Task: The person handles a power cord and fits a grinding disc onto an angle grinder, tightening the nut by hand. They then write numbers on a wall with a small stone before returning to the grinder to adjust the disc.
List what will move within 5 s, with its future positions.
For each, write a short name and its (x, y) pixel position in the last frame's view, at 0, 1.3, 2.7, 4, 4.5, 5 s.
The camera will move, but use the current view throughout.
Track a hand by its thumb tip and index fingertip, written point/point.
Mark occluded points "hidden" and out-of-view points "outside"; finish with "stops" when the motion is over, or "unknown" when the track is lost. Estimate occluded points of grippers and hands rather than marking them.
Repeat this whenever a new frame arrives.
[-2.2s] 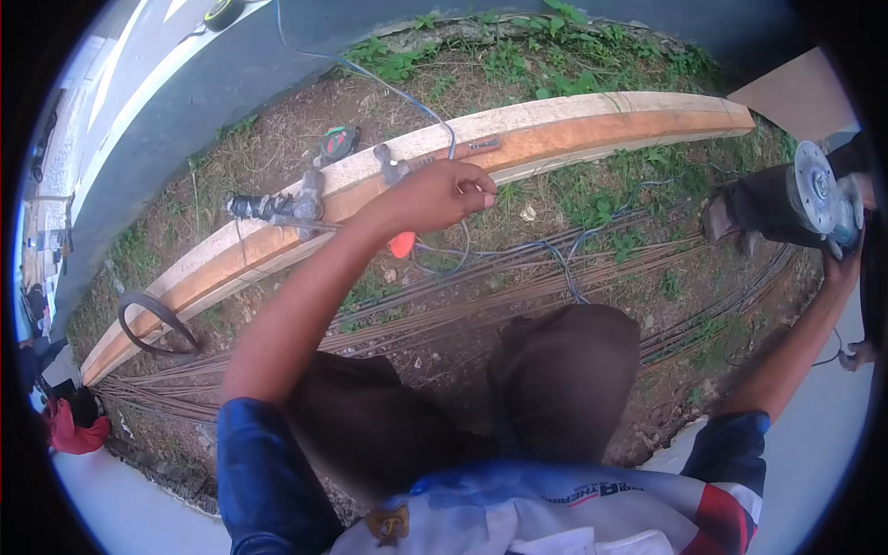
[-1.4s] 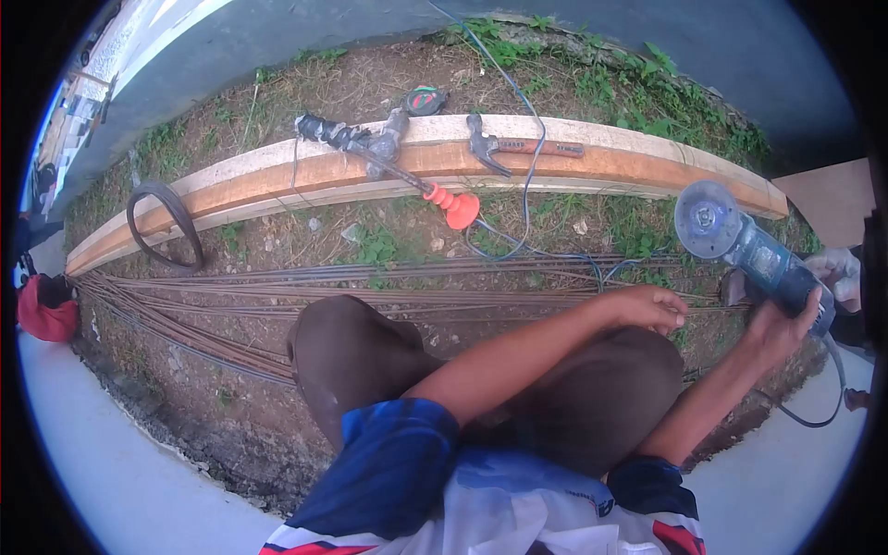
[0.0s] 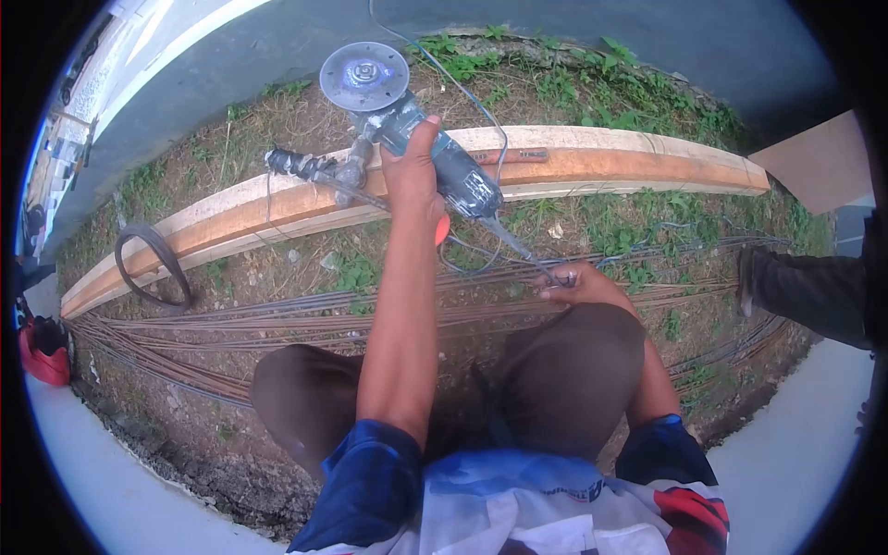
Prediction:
teal angle grinder: (430, 150) (228, 235) (287, 273) stops
black power cord with plug: (552, 277) (536, 247) (489, 191) (568, 193) (498, 106) (456, 146)
silver cutting disc: (364, 75) (145, 209) (237, 274) stops
metal lock nut: (364, 71) (141, 208) hidden hidden (235, 273) (235, 273)
left hand: (424, 121)/(403, 120) (201, 208)/(213, 207) (431, 202)/(420, 191) (282, 219)/(263, 186) (283, 58)/(320, 67) (215, 96)/(244, 68)
right hand: (541, 293)/(537, 286) (611, 276)/(610, 280) (540, 218)/(525, 211) (663, 217)/(660, 212) (595, 224)/(595, 217) (586, 254)/(583, 242)

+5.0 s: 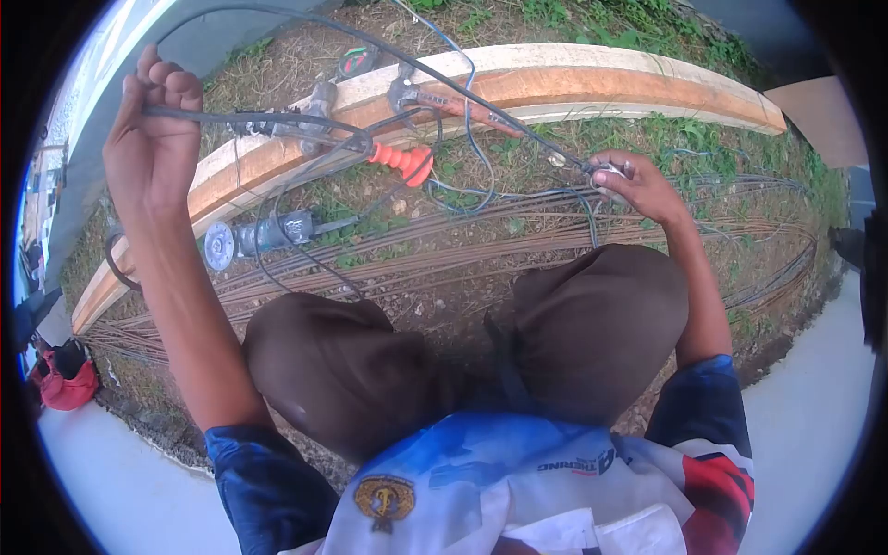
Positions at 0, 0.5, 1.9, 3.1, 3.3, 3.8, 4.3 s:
black power cord with plug: (402, 58) (523, 72) (339, 109) (504, 63) (533, 88) outside (579, 63)
white extension socket with blue cable: (606, 172) (560, 152) hidden (537, 84) (524, 31) (513, 28) (513, 28)
left hand: (131, 81)/(158, 44) (503, 156)/(487, 143) (354, 95)/(343, 124) (441, 96)/(444, 74) (395, 47)/(396, 25) (232, 250)/(239, 251) (269, 224)/(266, 227)
right hand: (591, 180)/(587, 167) (536, 194)/(513, 108) unknown

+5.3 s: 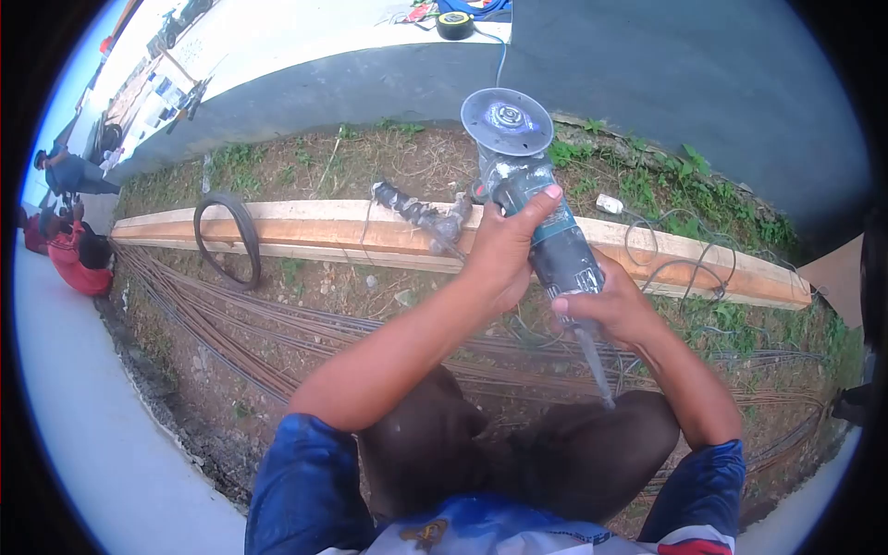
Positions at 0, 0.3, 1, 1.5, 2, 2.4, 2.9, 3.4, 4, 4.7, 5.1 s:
teal angle grinder: (544, 229) (519, 248) (404, 520) (175, 395) (253, 269) (256, 275) (146, 181) (87, 95) (102, 71) hidden (192, 50)
black power cord with plug: (680, 264) (680, 264) (680, 264) (680, 264) (680, 264) (680, 264) (680, 264) (680, 264) (680, 264) (680, 264) (208, 37)
silver cutting disc: (506, 121) (488, 166) (357, 394) (202, 276) (293, 226) (304, 226) (205, 139) (148, 68) (170, 43) outside (190, 58)
black, green and red tape measure: (487, 190) (487, 190) (487, 190) (487, 190) (476, 191) (538, 157) hidden hidden hidden hidden hidden
metal lock nut: (508, 117) (477, 92) (274, 323) (105, 112) (276, 156) (281, 141) (175, 7) hidden hidden hidden outside
left hand: (553, 191)/(531, 182) (522, 212)/(486, 201) (382, 464)/(380, 430) (168, 323)/(207, 317) (265, 237)/(279, 245) (271, 241)/(286, 243) (164, 141)/(200, 163) (111, 65)/(136, 76) (130, 40)/(154, 62) unknown
right hand: (555, 307)/(549, 261) (529, 330)/(529, 292) (549, 353)/(556, 333) (488, 191)/(494, 193) (470, 196)/(491, 168) (546, 135)/(547, 144) unknown

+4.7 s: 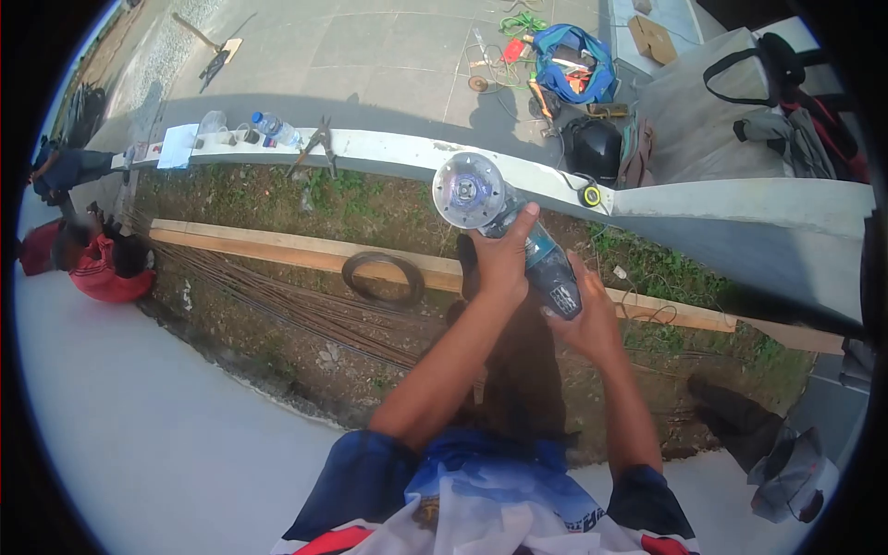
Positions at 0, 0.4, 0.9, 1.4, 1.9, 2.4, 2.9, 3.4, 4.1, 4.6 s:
teal angle grinder: (534, 253) (413, 183) (398, 153) (387, 143) (388, 152) (417, 236) (463, 346) (513, 387) (533, 406) (518, 403)
black power cord with plug: (652, 315) (485, 232) (442, 176) (440, 177) (438, 178) (655, 315) stops
silver cutting disc: (468, 190) (365, 141) (365, 133) (361, 129) (357, 128) (396, 185) (485, 287) (540, 354) (551, 373) (532, 362)
brown grinding disc: (477, 83) (477, 83) (477, 83) (474, 84) (497, 141) (507, 168) stops
metal lock nut: (466, 187) (362, 140) (362, 132) (371, 146) (381, 163) (394, 185) (486, 290) hidden hidden hidden
left hand: (531, 208)/(494, 199) (404, 148)/(379, 150) (394, 137)/(389, 141) (383, 134)/(373, 139) (382, 135)/(390, 146) (423, 208)/(417, 202) (479, 325)/(464, 283) (527, 382)/(514, 346) (542, 398)/(530, 371) (521, 378)/(518, 365)
right hand: (551, 310)/(573, 253) (509, 202)/(511, 180) (488, 105)/(490, 100) (467, 91)/(475, 75) (485, 151)/(492, 124) (473, 209)/(493, 174) (463, 306)/(499, 260) (530, 359)/(554, 325) (547, 365)/(563, 347) (522, 364)/(537, 349)

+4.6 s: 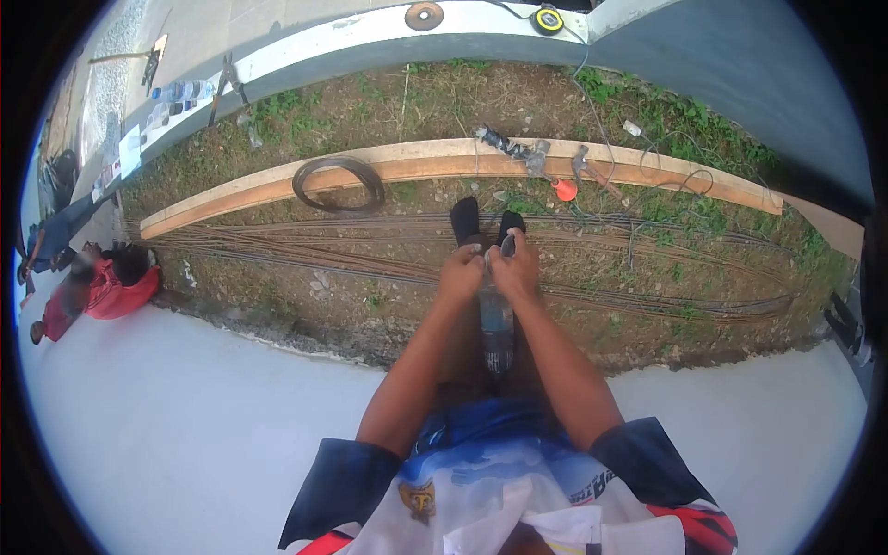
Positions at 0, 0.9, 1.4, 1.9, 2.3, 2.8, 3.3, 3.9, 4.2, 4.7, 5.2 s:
teal angle grinder: (494, 308) (498, 295) (507, 292) (521, 293) (509, 312) (470, 311) (467, 218) (457, 183) (453, 180) (442, 178) (428, 179)
silver cutting disc: (506, 247) (517, 246) (530, 235) (544, 223) (523, 239) (478, 252) (457, 166) (451, 139) (451, 126) (483, 26) (482, 29)
metal lock nut: hidden hidden (535, 236) (549, 222) (528, 239) (478, 256) (455, 165) (490, 141) (479, 140) hidden hidden
dark metal backing flange: hidden hidden hidden hidden hidden hidden hidden hidden (451, 134) (434, 139) (417, 137)
left hand: (491, 272)/(488, 253) (498, 254)/(497, 245) (529, 273)/(511, 242) (543, 262)/(524, 227) (529, 278)/(512, 240) (485, 288)/(475, 251) (472, 196)/(462, 173) (459, 163)/(453, 141) (455, 162)/(448, 142) (442, 166)/(434, 146) (425, 163)/(418, 145)
right hand: (491, 251)/(512, 229) (500, 266)/(511, 220) (532, 250)/(537, 229) (552, 239)/(549, 215) (535, 256)/(527, 234) (485, 272)/(476, 253) (469, 178)/(457, 165) (474, 127)/(478, 130) (474, 122)/(479, 131) (488, 37)/(490, 44) (426, 39)/(427, 24)

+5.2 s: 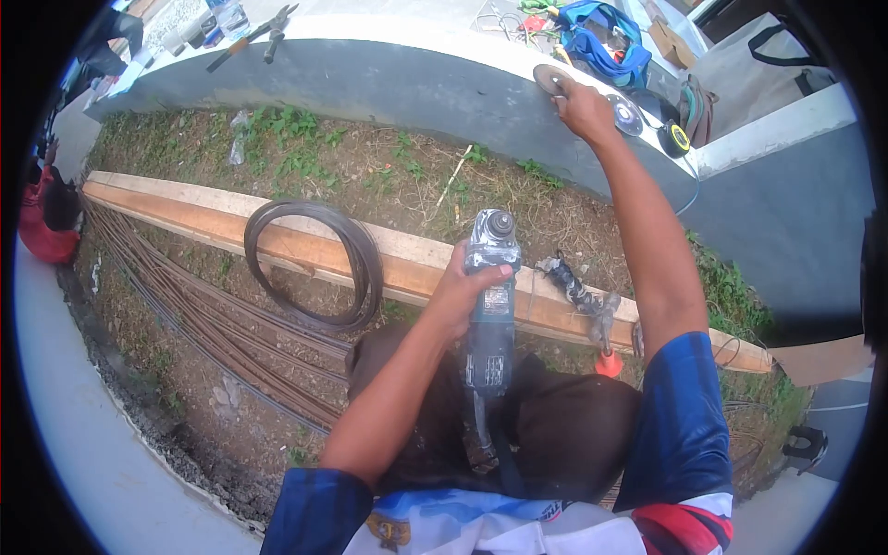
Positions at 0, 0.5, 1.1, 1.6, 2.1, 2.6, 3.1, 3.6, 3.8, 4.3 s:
teal angle grinder: (491, 302) (481, 302) (503, 319) (504, 339) (501, 346) (495, 339) stops
brown grinding disc: (552, 80) (514, 298) hidden hidden hidden hidden (522, 306) stops
dark metal backing flange: (499, 223) (482, 218) (538, 255) (555, 279) (554, 290) (560, 280) (527, 268) (546, 282) (550, 285) (527, 272)
left hand: (506, 269)/(486, 240) (490, 249)/(491, 246) (534, 288)/(517, 264) (539, 311)/(526, 280) (540, 316)/(525, 288) (527, 307)/(509, 283) (523, 299)/(504, 276) (531, 310)/(515, 281) (532, 315)/(517, 285) (526, 303)/(510, 279)
right hand: (555, 98)/(560, 82) (521, 321)/(515, 302) (535, 272)/(542, 245) (545, 297)/(556, 268) (545, 309)/(553, 279) (573, 287)/(566, 267) (550, 303)/(561, 280) (535, 292)/(542, 278) (540, 297)/(548, 285) (582, 288)/(582, 268)

